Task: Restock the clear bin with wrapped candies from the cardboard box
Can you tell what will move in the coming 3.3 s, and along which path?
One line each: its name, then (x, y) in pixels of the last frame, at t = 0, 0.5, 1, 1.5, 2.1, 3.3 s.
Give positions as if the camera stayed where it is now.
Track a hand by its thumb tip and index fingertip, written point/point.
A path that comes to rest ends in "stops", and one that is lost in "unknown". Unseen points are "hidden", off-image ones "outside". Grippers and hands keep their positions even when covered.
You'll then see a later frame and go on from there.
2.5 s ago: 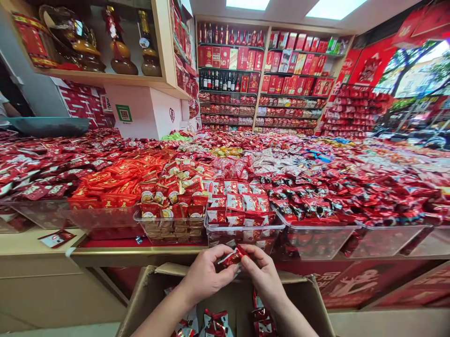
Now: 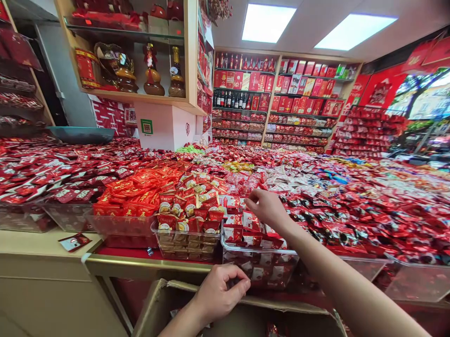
red and white wrapped candy: hidden hidden hidden (255, 277) (257, 279) (232, 202)
left hand: (248, 280)/(250, 289) (250, 280)/(252, 287) (250, 281)/(253, 293) (254, 279)/(259, 290) (250, 271)/(257, 283) (250, 275)/(253, 283)

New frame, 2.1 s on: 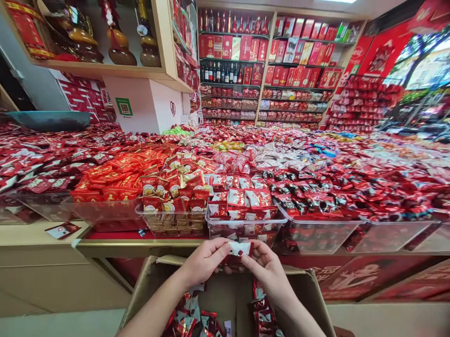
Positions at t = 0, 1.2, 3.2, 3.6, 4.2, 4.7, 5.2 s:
red and white wrapped candy: (239, 249) (217, 181) stops
red and white wrapped candy: hidden hidden hidden hidden (260, 283) (244, 253) (249, 251)
red and white wrapped candy: hidden hidden hidden hidden (241, 278) (228, 251) (229, 250)
red and white wrapped candy: hidden hidden hidden hidden (240, 295) (225, 274) (223, 277)
left hand: (232, 243)/(239, 252) (231, 246)/(236, 252) (232, 249)/(236, 253) (236, 252)/(237, 253) (239, 310)/(247, 263) (239, 262)/(242, 251) (236, 262)/(240, 255)
right hand: (245, 257)/(245, 246) (223, 187)/(218, 187) unknown

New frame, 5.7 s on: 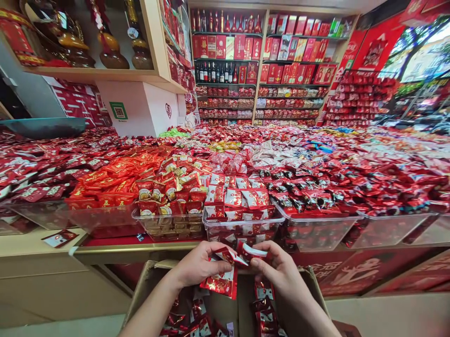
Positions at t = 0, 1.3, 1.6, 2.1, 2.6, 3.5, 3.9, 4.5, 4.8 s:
red and white wrapped candy: (251, 252) (261, 233) (245, 175) (243, 181) (240, 183) (240, 183) hidden hidden hidden
red and white wrapped candy: (229, 255) (230, 261) (227, 259) (226, 258) (228, 253) (254, 191) (231, 177) (230, 184) (230, 184)
red and white wrapped candy: (221, 281) (217, 285) (216, 285) (215, 284) (216, 283) (220, 283) (218, 284) (220, 278) (225, 268)
left hand: (234, 270)/(238, 260) (232, 273)/(237, 267) (231, 273)/(235, 267) (229, 272)/(236, 264) (229, 262)/(232, 263) (234, 264)/(234, 259) (232, 264)/(233, 258) (231, 258)/(231, 256) (232, 251)/(233, 250)
right hand: (253, 259)/(251, 250) (268, 228)/(271, 223) (251, 165)/(252, 164) (243, 170)/(244, 172) (241, 226)/(238, 223) (258, 191)/(259, 197) (232, 172)/(238, 181) (237, 221)/(238, 226) (230, 271)/(234, 264)

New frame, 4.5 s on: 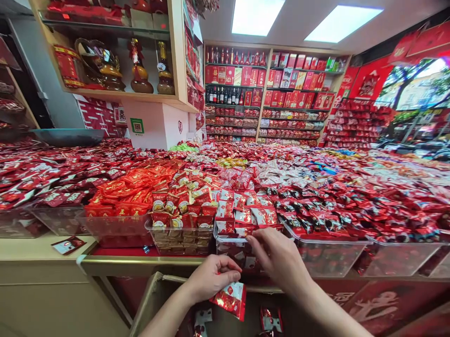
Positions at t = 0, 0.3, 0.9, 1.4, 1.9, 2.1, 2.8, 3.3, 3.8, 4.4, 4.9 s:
red and white wrapped candy: (231, 298) (236, 287) (242, 277) (249, 284) (250, 284) (251, 284) (257, 281) (274, 211) (267, 217) (259, 215) (257, 217)
left hand: (242, 276)/(241, 275) (243, 269)/(244, 268) (248, 281)/(247, 258) (246, 275)/(245, 282) (249, 281)/(249, 272) (249, 282)/(252, 269) (246, 273)/(250, 269) (246, 275)/(246, 269) stops
right hand: (251, 237)/(251, 242) (242, 290)/(245, 284) (250, 281)/(248, 285) (261, 276)/(259, 286) (258, 285)/(258, 276) (263, 278)/(261, 277) (275, 275)/(272, 275) (283, 204)/(275, 205) (281, 211)/(272, 213) (262, 210)/(258, 216) (260, 212)/(254, 207)

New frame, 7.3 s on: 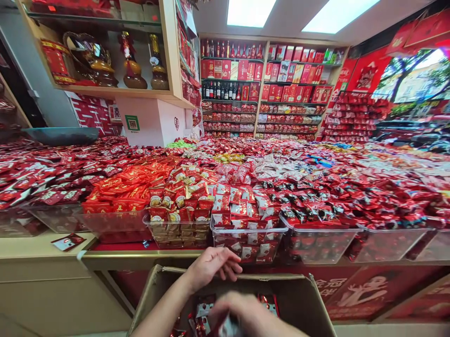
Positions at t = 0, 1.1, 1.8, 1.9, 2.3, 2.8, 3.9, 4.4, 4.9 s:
red and white wrapped candy: (228, 327) (242, 260) (244, 272) (247, 268) (252, 200) (258, 196) stops
left hand: (230, 251)/(240, 264) (232, 256)/(240, 258) (241, 265)/(236, 274) (239, 261)/(237, 270) (241, 269)/(238, 267) (240, 271)/(238, 266) (239, 272)/(239, 267) (241, 275)/(241, 271) (235, 257)/(238, 268)
right hand: (222, 311)/(214, 288) (252, 257)/(253, 253) (248, 267)/(245, 261) (256, 258)/(254, 254) (261, 195)/(257, 192) (263, 203)/(261, 204) (247, 260)/(243, 265) unknown

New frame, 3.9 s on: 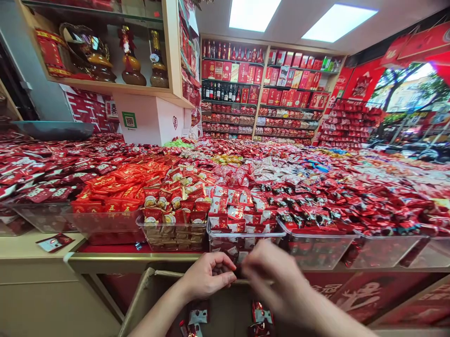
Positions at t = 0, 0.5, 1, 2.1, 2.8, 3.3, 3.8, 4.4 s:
red and white wrapped candy: hidden hidden hidden (231, 270) (240, 272) (244, 265) (260, 188) (244, 201)
left hand: (235, 278)/(235, 273) (238, 282)/(237, 277) (232, 262)/(235, 273) (237, 289)/(239, 266) (236, 280)/(241, 254) (230, 258)/(234, 272) (236, 278)/(235, 272) (233, 281)/(234, 273)

